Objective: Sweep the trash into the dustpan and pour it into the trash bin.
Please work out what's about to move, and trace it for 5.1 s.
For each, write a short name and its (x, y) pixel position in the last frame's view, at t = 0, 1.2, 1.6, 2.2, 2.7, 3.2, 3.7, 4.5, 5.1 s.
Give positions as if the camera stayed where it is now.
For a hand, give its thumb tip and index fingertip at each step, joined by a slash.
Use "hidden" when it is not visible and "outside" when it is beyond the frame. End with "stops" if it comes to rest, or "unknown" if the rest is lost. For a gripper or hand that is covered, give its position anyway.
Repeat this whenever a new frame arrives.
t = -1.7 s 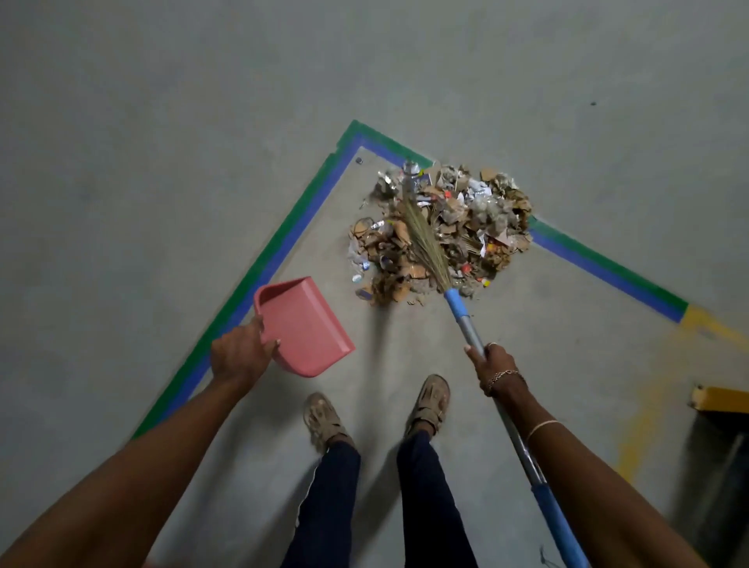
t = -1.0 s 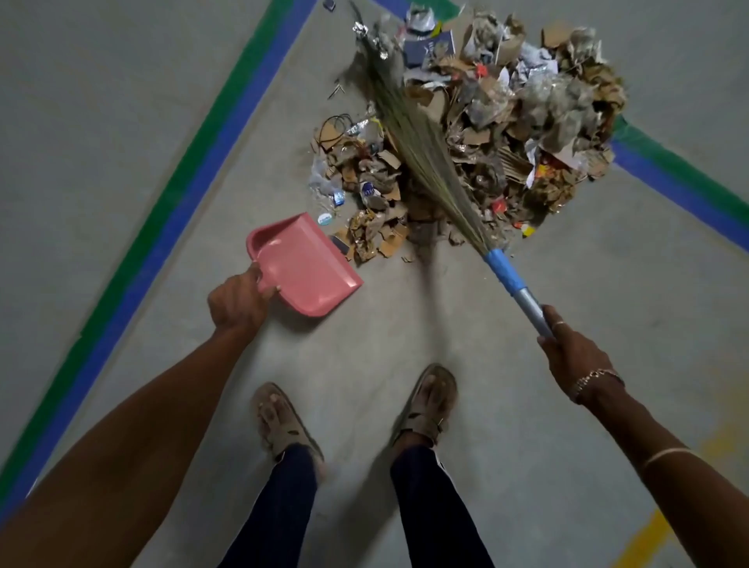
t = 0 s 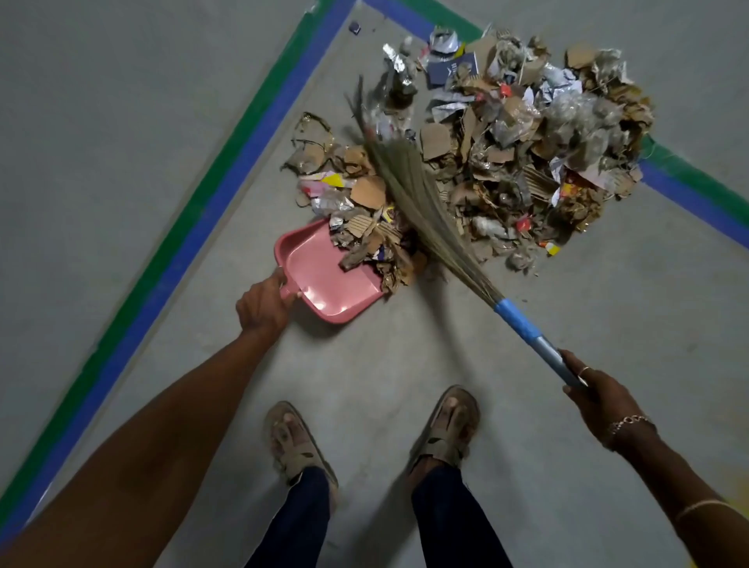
pink plastic dustpan: (329, 273) (329, 278) (322, 285) (225, 296) outside hidden hidden outside outside
grass broom with blue and silver handle: (516, 320) (485, 346) (468, 378) (507, 406) (548, 541) outside hidden outside outside
pile of cardboard, paper and plastic scraps: (491, 152) (493, 167) (488, 167) outside stops
left hand: (299, 285)/(282, 279) (304, 294)/(288, 290) (303, 298)/(282, 283) (198, 340)/(152, 316) outside unknown
right hand: (567, 391)/(563, 353) (538, 417)/(532, 378) (527, 458)/(514, 416) (630, 532)/(596, 467) outside outside unknown

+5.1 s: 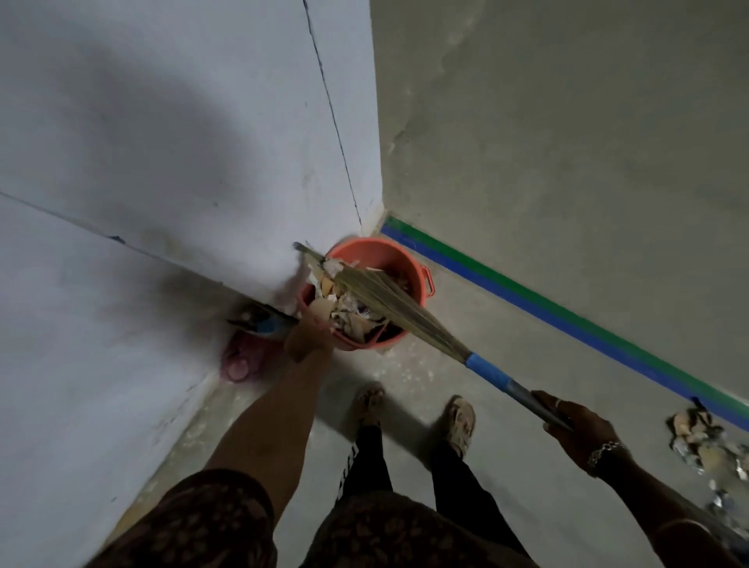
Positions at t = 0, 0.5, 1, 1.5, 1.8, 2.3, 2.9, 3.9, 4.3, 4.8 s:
pink plastic dustpan: (345, 310) (331, 305) (331, 302) (342, 306) (343, 309) (336, 312) (419, 330) (712, 439) outside outside
grass broom with blue and silver handle: (488, 371) (474, 370) (476, 397) (484, 407) (480, 418) (461, 405) (549, 481) outside outside outside
left hand: (324, 317)/(311, 316) (302, 308)/(297, 312) (303, 300)/(294, 302) (319, 315)/(307, 309) (325, 324)/(311, 314) (312, 326)/(295, 314) (388, 336)/(383, 315) (687, 418)/(686, 381) outside outside
right hand: (548, 430)/(538, 393) (509, 430)/(512, 397) (522, 462)/(522, 421) (532, 500)/(535, 456) (522, 502)/(526, 456) (499, 467)/(494, 433) outside/(569, 549) outside outside outside

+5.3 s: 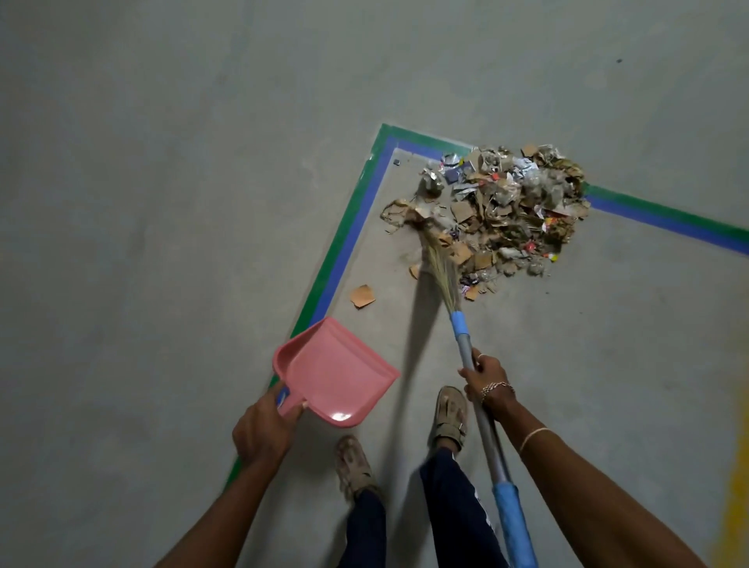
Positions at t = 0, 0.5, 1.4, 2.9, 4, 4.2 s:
pink plastic dustpan: (335, 372) (320, 382) (422, 316) (446, 278) stops
grass broom with blue and silver handle: (460, 324) (409, 374) (571, 316) (541, 321) (542, 323) (559, 306)
left hand: (305, 398)/(282, 386) (293, 403)/(272, 389) (400, 330)/(378, 314) (436, 282)/(419, 284) (434, 286)/(421, 283) (429, 285)/(419, 285)
right hand: (463, 374)/(466, 360) (432, 421)/(429, 409) (612, 393)/(611, 367) (580, 371)/(570, 342) (578, 372)/(569, 342) (586, 358)/(583, 327)

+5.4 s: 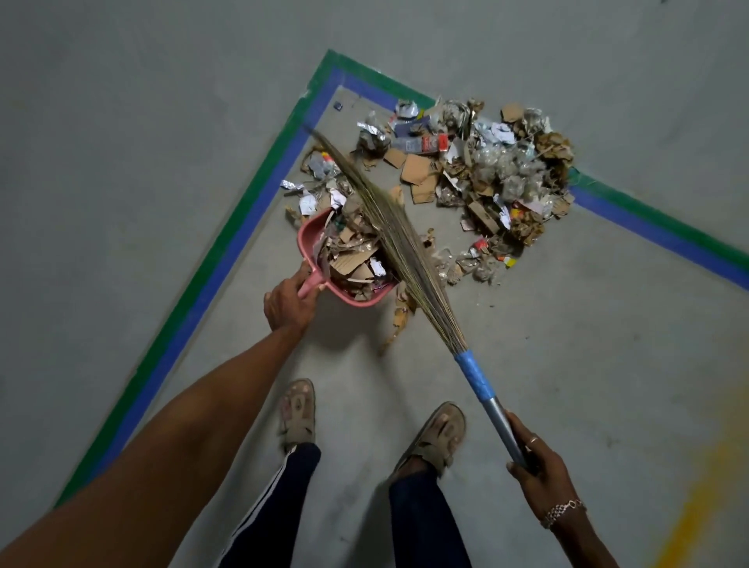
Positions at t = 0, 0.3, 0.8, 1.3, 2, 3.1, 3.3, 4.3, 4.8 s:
pink plastic dustpan: (348, 258) (321, 269) (138, 411) outside outside outside outside outside outside
grass broom with blue and silver handle: (474, 375) (487, 397) (432, 472) outside outside outside outside outside outside
left hand: (318, 281)/(302, 265) (296, 307)/(269, 288) (133, 491)/(92, 477) outside outside outside outside outside outside
right hand: (513, 475)/(508, 419) (550, 521)/(531, 449) outside/(511, 532) outside outside outside outside outside outside

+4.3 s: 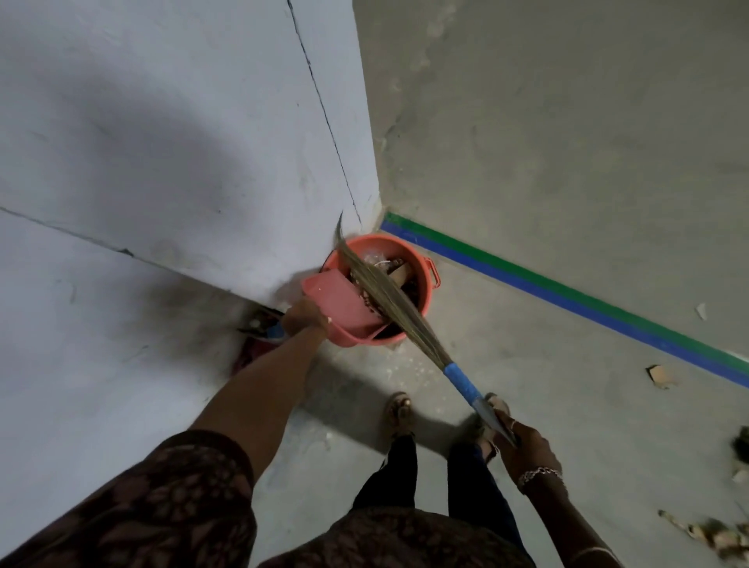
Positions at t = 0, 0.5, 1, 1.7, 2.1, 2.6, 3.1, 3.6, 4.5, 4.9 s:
pink plastic dustpan: (343, 306) (330, 297) (334, 298) (369, 315) (428, 382) (445, 434) (403, 445) (443, 435) (571, 410) (679, 426)
grass broom with blue and silver handle: (461, 383) (453, 395) (483, 391) (518, 427) (550, 486) (569, 523) (532, 502) (564, 481) (647, 506) outside
left hand: (322, 317)/(311, 318) (308, 295)/(299, 297) (303, 302)/(294, 300) (338, 344)/(327, 325) (399, 414)/(382, 387) (418, 459)/(402, 431) (375, 477)/(350, 454) (409, 454)/(400, 428) (540, 411)/(535, 384) (654, 422)/(632, 399)
right hand: (492, 434)/(495, 411) (494, 449)/(497, 435) (508, 456)/(513, 446) (530, 513)/(538, 474) (553, 544)/(552, 535) (554, 552)/(555, 557) (540, 557)/(544, 556) (540, 509)/(545, 518) (623, 540)/(623, 534) outside

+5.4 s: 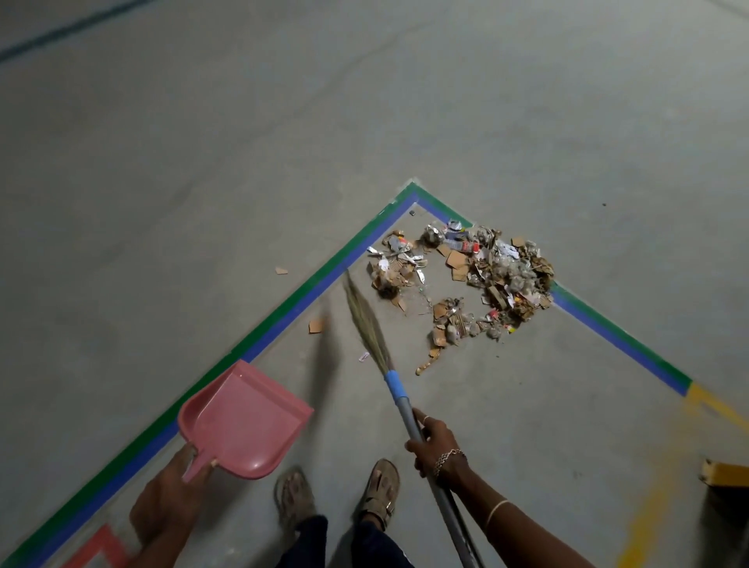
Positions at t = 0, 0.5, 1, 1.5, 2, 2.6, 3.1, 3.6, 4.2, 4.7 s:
pink plastic dustpan: (245, 420) (216, 391) (225, 340) (206, 305) (200, 308) (216, 284) (249, 299) (271, 339) (326, 276) (310, 253)
grass broom with blue and silver handle: (396, 385) (314, 380) (374, 338) (293, 298) (312, 276) (311, 250) (372, 297) (391, 388) (450, 318) (384, 277)
left hand: (213, 458)/(195, 452) (187, 421)/(175, 416) (192, 364)/(179, 360) (173, 326)/(162, 321) (164, 329)/(153, 320) (181, 308)/(165, 296) (216, 307)/(203, 302) (239, 338)/(228, 332) (300, 271)/(288, 268) (284, 248)/(274, 239)
right hand: (411, 447)/(416, 410) (330, 417)/(331, 401) (366, 376)/(376, 368) (291, 336)/(307, 320) (299, 301)/(305, 299) (307, 280)/(323, 273) (379, 335)/(389, 320) (392, 431)/(404, 418) (436, 364)/(452, 347) (380, 305)/(389, 299)

